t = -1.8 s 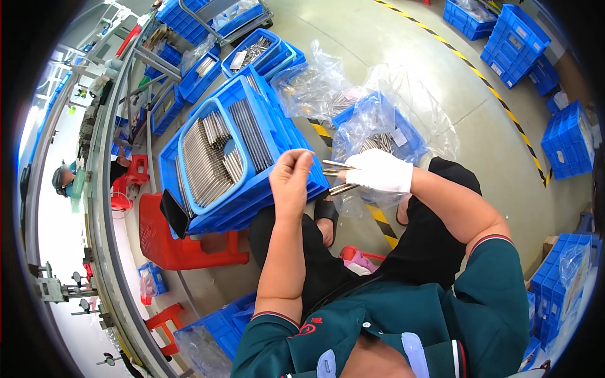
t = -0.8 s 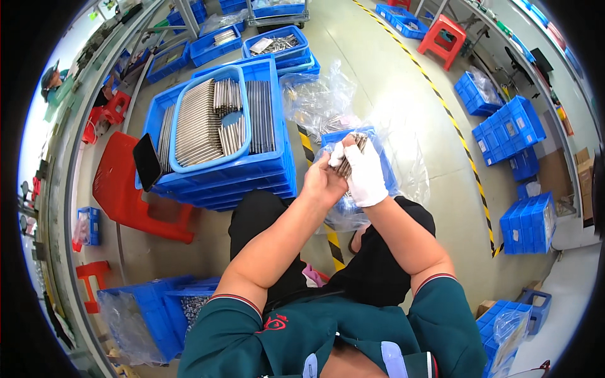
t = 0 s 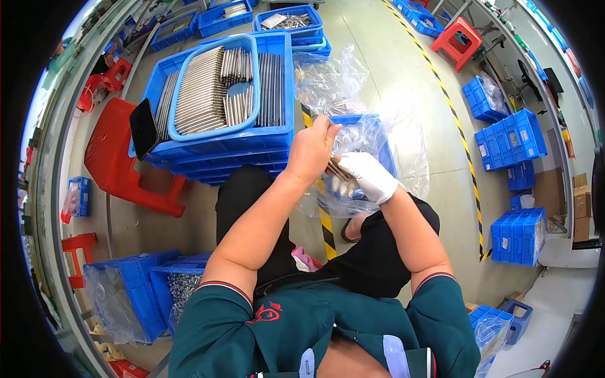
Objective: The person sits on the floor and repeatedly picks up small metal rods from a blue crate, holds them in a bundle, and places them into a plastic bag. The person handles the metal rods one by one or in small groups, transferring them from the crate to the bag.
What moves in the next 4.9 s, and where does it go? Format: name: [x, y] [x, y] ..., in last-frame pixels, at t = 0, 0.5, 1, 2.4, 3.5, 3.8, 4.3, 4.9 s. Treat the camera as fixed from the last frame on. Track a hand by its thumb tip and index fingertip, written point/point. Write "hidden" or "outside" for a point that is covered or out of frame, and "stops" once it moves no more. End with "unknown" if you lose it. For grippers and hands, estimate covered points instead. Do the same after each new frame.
bundle of short metal rods: [339, 170] [331, 165] [347, 141] [347, 144] [352, 149] [353, 151] [354, 152] [344, 152]
small metal plug gauge: hidden hidden [314, 115] [327, 136] [332, 139] [332, 147] [334, 139] hidden
left hand: [337, 126]/[328, 129] [335, 124]/[328, 127] [313, 117]/[318, 128] [325, 135]/[332, 138] [331, 137]/[332, 141] [332, 146]/[333, 144] [332, 139]/[330, 140] [336, 151]/[331, 150]
right hand: [338, 157]/[331, 173] [327, 168]/[322, 173] [347, 152]/[342, 157] [354, 155]/[356, 151] [357, 158]/[359, 164] [357, 161]/[356, 166] [359, 156]/[359, 168] [345, 159]/[350, 166]

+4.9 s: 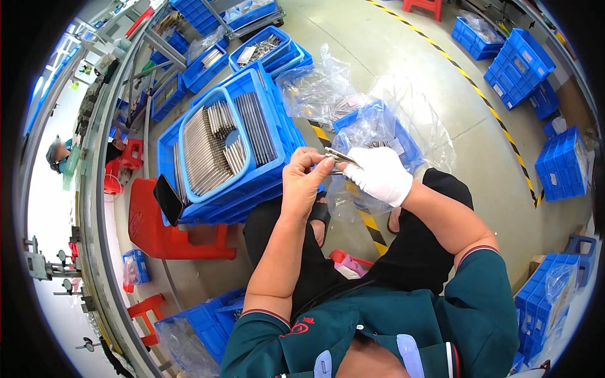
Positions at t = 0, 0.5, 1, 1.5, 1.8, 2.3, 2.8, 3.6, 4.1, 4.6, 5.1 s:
bundle of short metal rods: [340, 161] [342, 169] [340, 168] [339, 166] [338, 165] [341, 167] [340, 178] [337, 179] [341, 177] [349, 170] [337, 180]
left hand: [332, 163]/[329, 163] [326, 158]/[327, 157] [326, 161]/[326, 162] [320, 155]/[328, 154] [322, 156]/[328, 155] [320, 154]/[320, 153] [325, 163]/[325, 159] [319, 159]/[327, 160] [326, 157]/[333, 159] [305, 149]/[312, 152] [320, 151]/[331, 156]
right hand: [342, 167]/[353, 170] [343, 172]/[354, 175] [343, 174]/[354, 176] [341, 170]/[352, 175] [339, 170]/[350, 175] [342, 170]/[353, 175] [341, 182]/[356, 182] [340, 183]/[352, 185] [342, 180]/[355, 182] [349, 172]/[359, 178] [329, 201]/[327, 195]

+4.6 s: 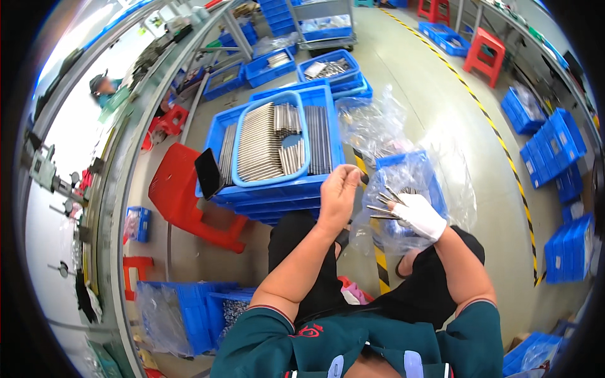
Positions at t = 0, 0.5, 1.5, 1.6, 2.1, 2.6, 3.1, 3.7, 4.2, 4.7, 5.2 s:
bundle of short metal rods: [388, 204] [376, 210] [298, 111] [299, 111] [295, 113] [297, 113] [296, 116] hidden hidden hidden hidden
left hand: [358, 174]/[362, 178] [371, 180]/[378, 187] [384, 196]/[386, 193] [387, 198]/[391, 191] [374, 197]/[378, 191] [377, 194]/[374, 198] [382, 197]/[380, 199] [375, 197]/[376, 203] [375, 192]/[379, 201] [376, 194]/[380, 204] [380, 192]/[383, 202]
right hand: [389, 205]/[393, 214] [363, 226]/[362, 221] [302, 109]/[306, 114] [302, 107]/[306, 110] [296, 103]/[300, 102] [300, 105]/[300, 101] [302, 105]/[305, 103] [386, 116]/[386, 110] [426, 202]/[429, 202] [410, 211]/[411, 212] [400, 211]/[399, 210]

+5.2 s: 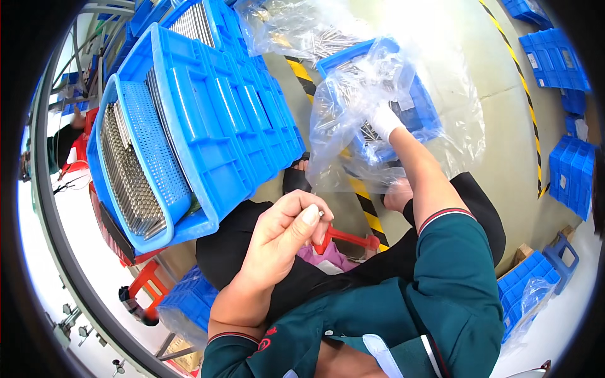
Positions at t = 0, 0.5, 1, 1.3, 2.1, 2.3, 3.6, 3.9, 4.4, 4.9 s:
bundle of short metal rods: hidden hidden hidden hidden [384, 115] [385, 140] [327, 193] [324, 199] [329, 209] [330, 190]
small metal plug gauge: [320, 214] [323, 213] [319, 224] [317, 225] [300, 217] [288, 199] [283, 201] [278, 209] [285, 228] [296, 204]
left hand: [315, 210]/[328, 217] [314, 211]/[329, 217] [312, 222]/[328, 228] [311, 224]/[326, 230] [293, 220]/[312, 225] [283, 203]/[305, 207] [277, 204]/[296, 198] [268, 211]/[289, 203] [275, 227]/[294, 221] [285, 207]/[297, 196]
right hand: [372, 117]/[370, 115] [385, 121]/[386, 122] [389, 118]/[389, 117] [386, 125]/[386, 123] [393, 127]/[397, 128] [395, 152]/[393, 153] [330, 216]/[346, 200] [328, 225]/[342, 205] [333, 236]/[344, 212] [332, 218]/[342, 199]

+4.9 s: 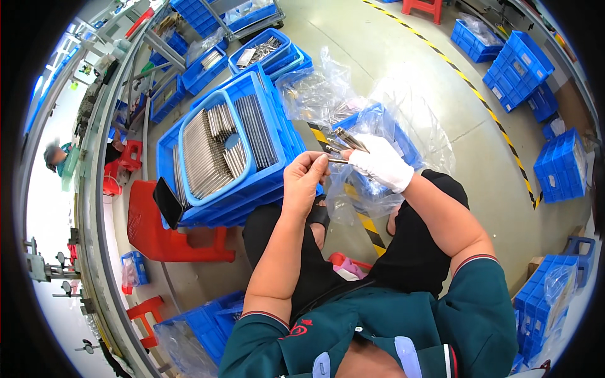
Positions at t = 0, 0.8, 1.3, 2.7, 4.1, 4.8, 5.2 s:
bundle of short metal rods: [344, 146] [341, 160] [341, 164] [337, 171] [343, 170] [339, 179] [338, 184]
right hand: [346, 157]/[351, 157] [344, 168]/[352, 166] [344, 171]/[349, 172] [340, 176]/[350, 179] [343, 175]/[352, 180] [339, 181]/[352, 187] [337, 185]/[354, 192]

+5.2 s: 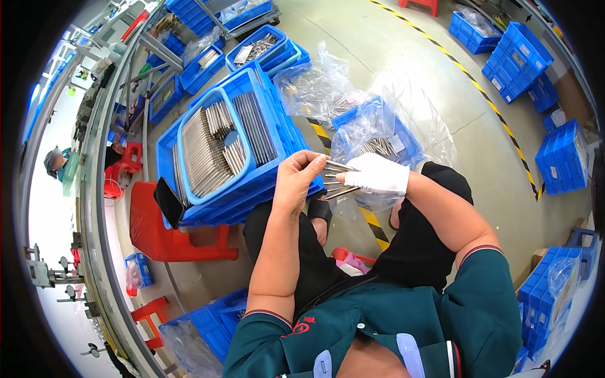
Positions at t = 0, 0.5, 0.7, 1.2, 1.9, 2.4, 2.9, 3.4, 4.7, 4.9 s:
bundle of short metal rods: [339, 178] [342, 176] [339, 170] [350, 194] [350, 155] [344, 174] [336, 173] [333, 151] [343, 143] [343, 146]
left hand: [324, 159]/[325, 158] [312, 150]/[316, 151] [310, 144]/[320, 146] [346, 147]/[354, 155] [342, 144]/[353, 141] [326, 136]/[323, 142] [327, 138]/[320, 142] [307, 137]/[318, 146] [307, 144]/[315, 151] [314, 147]/[320, 154]
right hand: [338, 179]/[355, 185] [342, 178]/[358, 185] [341, 179]/[349, 184] [335, 202]/[335, 199] [338, 127]/[338, 138] [340, 164]/[343, 178] [330, 175]/[332, 181] [341, 157]/[340, 166] [348, 152]/[355, 159] [348, 154]/[355, 158]

